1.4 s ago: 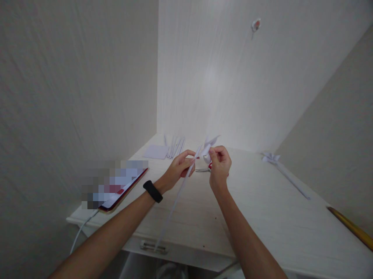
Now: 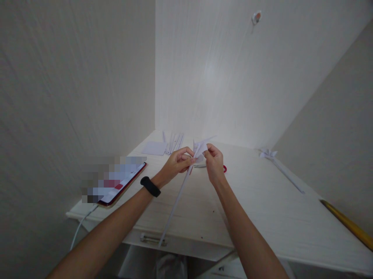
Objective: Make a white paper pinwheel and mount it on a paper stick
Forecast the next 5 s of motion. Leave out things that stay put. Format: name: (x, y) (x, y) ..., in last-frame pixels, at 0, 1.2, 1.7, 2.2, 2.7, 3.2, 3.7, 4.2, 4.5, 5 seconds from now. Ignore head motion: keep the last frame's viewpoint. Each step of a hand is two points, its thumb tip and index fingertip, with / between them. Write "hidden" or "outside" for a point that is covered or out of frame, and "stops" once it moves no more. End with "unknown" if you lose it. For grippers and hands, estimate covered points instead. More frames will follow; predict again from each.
white paper pinwheel on a paper stick: (199, 150) (197, 145) (194, 143) (195, 143) (204, 140) (178, 119) (205, 117) (200, 115) (202, 114) (195, 112)
left hand: (198, 159)/(193, 159) (190, 154)/(191, 160) (188, 153)/(184, 160) (189, 154)/(188, 160) (191, 158)/(195, 161) (181, 145)/(186, 142) (190, 160)/(191, 158) (188, 160)/(188, 158) stops
right hand: (201, 149)/(202, 152) (215, 144)/(211, 147) (207, 149)/(206, 146) (203, 149)/(203, 149) (216, 144)/(219, 141) (175, 177)/(173, 180) (184, 165)/(184, 168) (185, 170)/(185, 169) (186, 166)/(185, 165) (184, 166)/(185, 165)

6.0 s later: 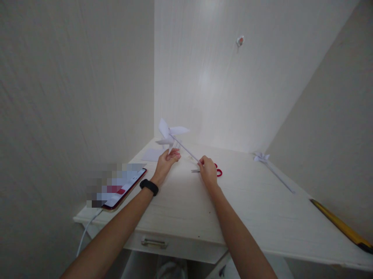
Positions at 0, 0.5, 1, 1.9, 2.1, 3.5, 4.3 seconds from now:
white paper pinwheel on a paper stick: (170, 136) (171, 141) (170, 144) (171, 142) (170, 146) (172, 142) (168, 146)
left hand: (180, 156)/(179, 151) (173, 150)/(171, 147) (172, 150)/(172, 149) (168, 148)/(168, 146) (167, 147)/(168, 145) (152, 145)/(164, 145) (167, 151)/(164, 148)
right hand: (200, 163)/(199, 164) (208, 163)/(206, 164) (209, 163)/(206, 164) (210, 163)/(208, 163) (210, 163)/(208, 163) (209, 163)/(207, 163) (209, 163)/(203, 161)

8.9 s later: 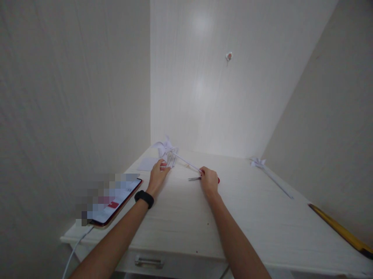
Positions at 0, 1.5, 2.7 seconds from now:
white paper pinwheel on a paper stick: (167, 149) (164, 156) (155, 155)
left hand: (171, 167)/(166, 161) (164, 162)/(159, 158) (157, 162)/(157, 162)

